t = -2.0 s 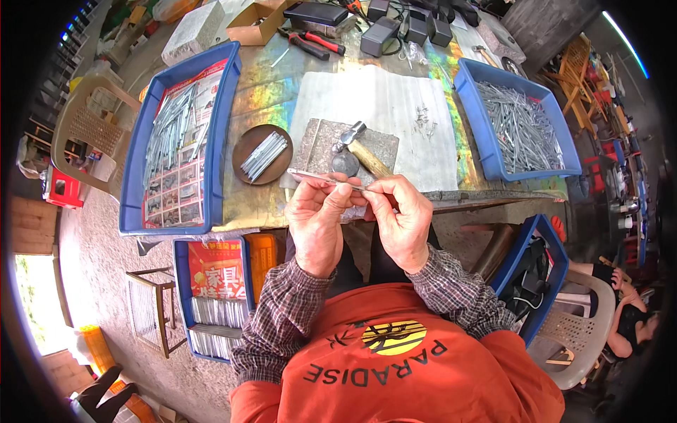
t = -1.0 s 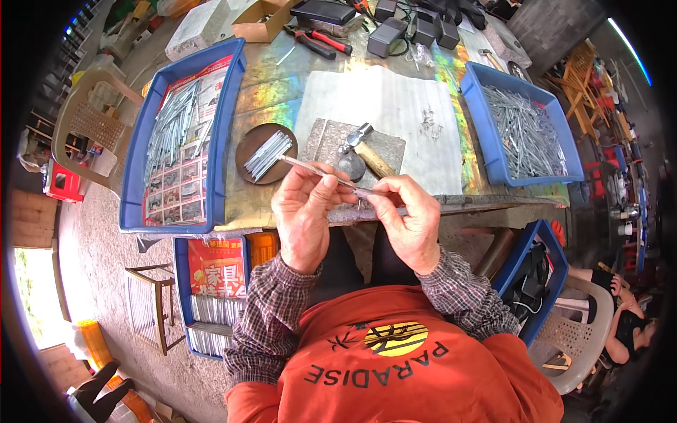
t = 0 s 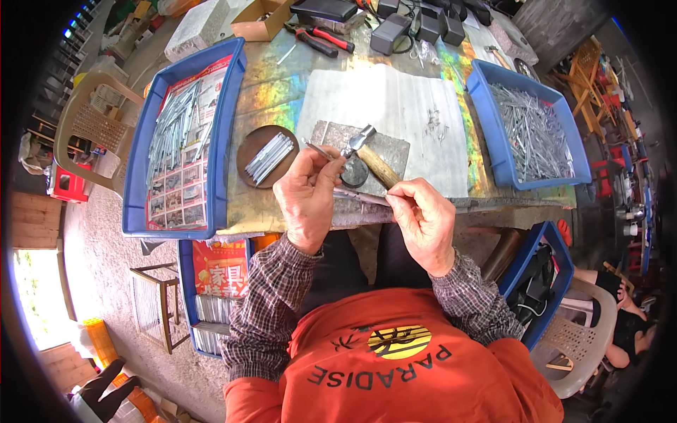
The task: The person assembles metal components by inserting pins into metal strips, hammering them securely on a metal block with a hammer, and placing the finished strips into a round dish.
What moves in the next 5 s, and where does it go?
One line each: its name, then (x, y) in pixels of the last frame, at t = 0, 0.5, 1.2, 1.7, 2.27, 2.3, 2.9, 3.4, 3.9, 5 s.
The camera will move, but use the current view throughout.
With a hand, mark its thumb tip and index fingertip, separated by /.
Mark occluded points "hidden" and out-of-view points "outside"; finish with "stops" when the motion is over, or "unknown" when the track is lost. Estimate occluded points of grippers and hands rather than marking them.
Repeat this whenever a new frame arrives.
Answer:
ball-peen hammer with wooden handle: (377, 163) (377, 163) (377, 163) (377, 163) (377, 163) (379, 164) (398, 176) (421, 187) (397, 178) (395, 163)
thin silver metal strip: (325, 153) (329, 158) (353, 161) (353, 174) (359, 179) (359, 179) (364, 179) (362, 179) (362, 180) (309, 169)
left hand: (339, 162)/(338, 159) (338, 164)/(338, 163) (344, 172)/(345, 160) (339, 174)/(348, 157) (343, 169)/(344, 158) (343, 168)/(345, 158) (346, 168)/(350, 157) (348, 168)/(347, 160) (348, 168)/(347, 161) (321, 162)/(322, 155)
right hand: (390, 197)/(394, 194) (390, 197)/(394, 194) (344, 169)/(346, 155) (354, 204)/(349, 184) (403, 201)/(400, 164) (406, 202)/(404, 167) (427, 206)/(436, 189) (423, 220)/(433, 200) (427, 217)/(433, 201) (414, 191)/(419, 169)

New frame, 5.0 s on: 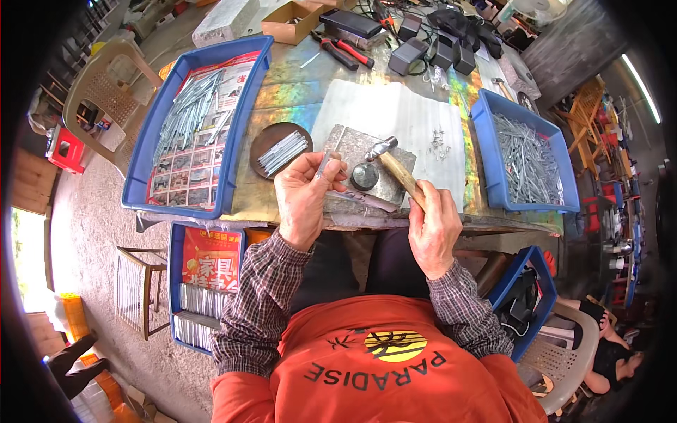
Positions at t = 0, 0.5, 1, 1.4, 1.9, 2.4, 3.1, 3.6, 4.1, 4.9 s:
thin silver metal strip: (322, 167) (352, 204) (358, 206) (361, 211) hidden hidden hidden hidden hidden hidden
thin silver metal strip: hidden hidden hidden hidden hidden hidden hidden hidden (214, 99) (332, 150)
left hand: (334, 162)/(335, 156) (347, 199)/(349, 188) (353, 222)/(357, 204) (337, 220)/(342, 209) (272, 165)/(275, 160) (233, 140)/(234, 135) (219, 139)/(213, 136) (199, 132)/(194, 131) (212, 114)/(215, 109) (335, 162)/(334, 157)
right hand: (414, 201)/(422, 180) (380, 221)/(384, 187) (354, 225)/(360, 213) (366, 212)/(362, 204) (383, 218)/(378, 211) (390, 217)/(384, 211) (393, 213)/(389, 207) (444, 182)/(444, 178) (424, 177)/(428, 175) (437, 177)/(440, 172)

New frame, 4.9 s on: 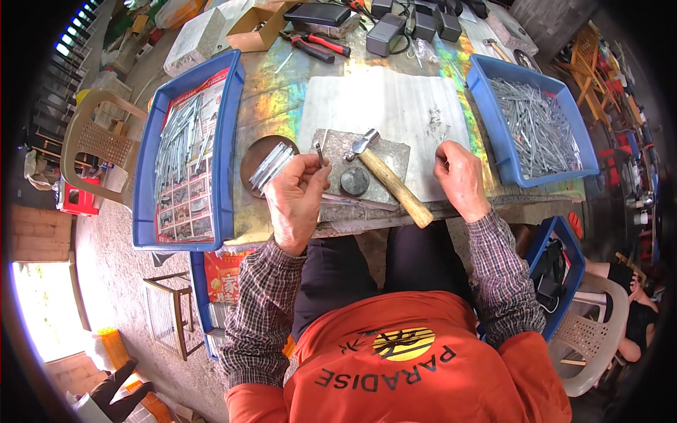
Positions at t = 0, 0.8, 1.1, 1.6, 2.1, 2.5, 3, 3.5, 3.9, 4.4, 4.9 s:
thin silver metal strip: (320, 157) (319, 170) (344, 188) (335, 192) (333, 193) (332, 193) (332, 194) (330, 195) (328, 198) (314, 177) (324, 159)
left hand: (326, 168)/(325, 163) (330, 181)/(331, 176) (350, 194)/(347, 189) (343, 201)/(343, 192) (344, 202)/(341, 193) (347, 202)/(342, 196) (349, 202)/(340, 198) (341, 203)/(336, 199) (341, 207)/(337, 201) (327, 182)/(325, 175) (339, 167)/(336, 166)
right hand: (442, 160)/(444, 156) (428, 185)/(430, 180) (386, 210)/(385, 206) (380, 217)/(383, 212) (379, 216)/(385, 213) (380, 213)/(383, 212) (379, 209)/(382, 207) (376, 215)/(380, 211) (375, 216)/(379, 213) (391, 202)/(396, 198) (404, 198)/(408, 194)

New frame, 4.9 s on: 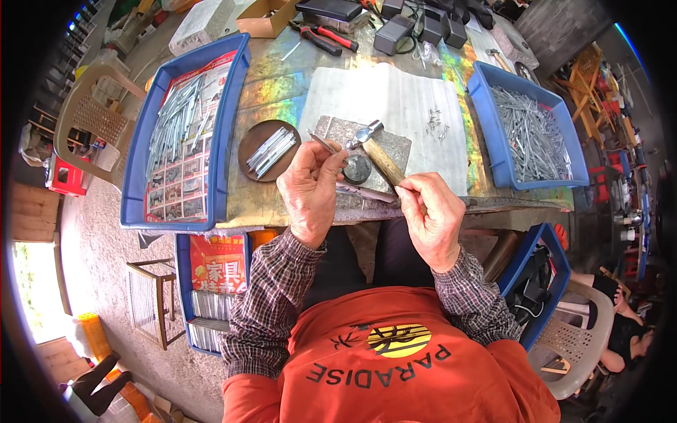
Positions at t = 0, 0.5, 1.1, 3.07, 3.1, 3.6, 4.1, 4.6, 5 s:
ball-peen hammer with wooden handle: (384, 163) (384, 163) (384, 163) (408, 172) (411, 175) (482, 182) (412, 169) (391, 163) (384, 166)
thin silver metal strip: (326, 146) (351, 150) (355, 162) (365, 171) (364, 173) (363, 175) (351, 163) (304, 176) (350, 206)
left hand: (340, 155)/(337, 153) (348, 160)/(344, 154) (348, 168)/(351, 154) (350, 163)/(349, 156) (349, 163)/(349, 156) (350, 164)/(349, 159) (345, 156)/(343, 150) (316, 167)/(317, 160) (348, 198)/(348, 188)
right hand: (403, 189)/(407, 185) (395, 176)/(399, 167) (353, 179)/(354, 167) (420, 206)/(424, 187) (423, 207)/(427, 188) (455, 219)/(465, 191) (427, 198)/(432, 181) (405, 188)/(409, 163) (365, 220)/(364, 191)

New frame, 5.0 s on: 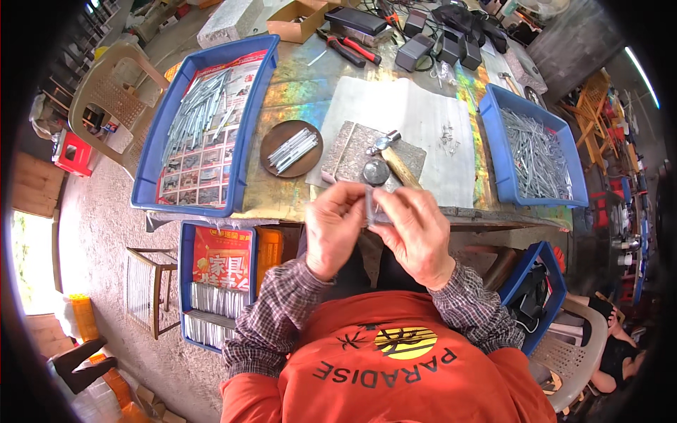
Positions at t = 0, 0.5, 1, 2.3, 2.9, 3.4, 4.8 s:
thin silver metal strip: (369, 206) (368, 210) (342, 179) hidden hidden hidden hidden
left hand: (366, 199)/(368, 189) (369, 220)/(372, 200) (321, 190)/(323, 183) (214, 129)/(214, 130) (213, 116)/(210, 115) (298, 137)/(299, 133) (366, 186)/(368, 178)
right hand: (381, 221)/(386, 191) (376, 213)/(379, 205) (384, 211)/(381, 195) (430, 190)/(426, 186) (454, 162)/(454, 156) (452, 157)/(452, 157) (394, 203)/(396, 199)

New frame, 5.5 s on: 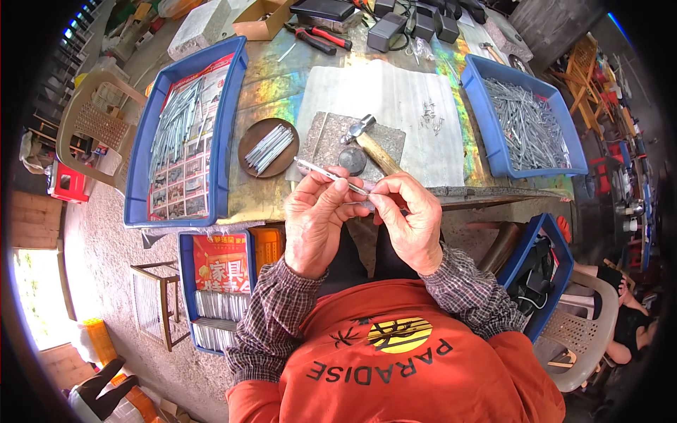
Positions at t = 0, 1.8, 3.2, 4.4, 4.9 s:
ball-peen hammer with wooden handle: (379, 155) (379, 155) (379, 155) (472, 180) (445, 164)
thin silver metal strip: (331, 176) (317, 143) (354, 164) (362, 169) (362, 168)
left hand: (338, 183)/(341, 171) (333, 151)/(335, 145) (341, 162)/(347, 145) (348, 161)/(347, 152) (345, 160)/(344, 152)

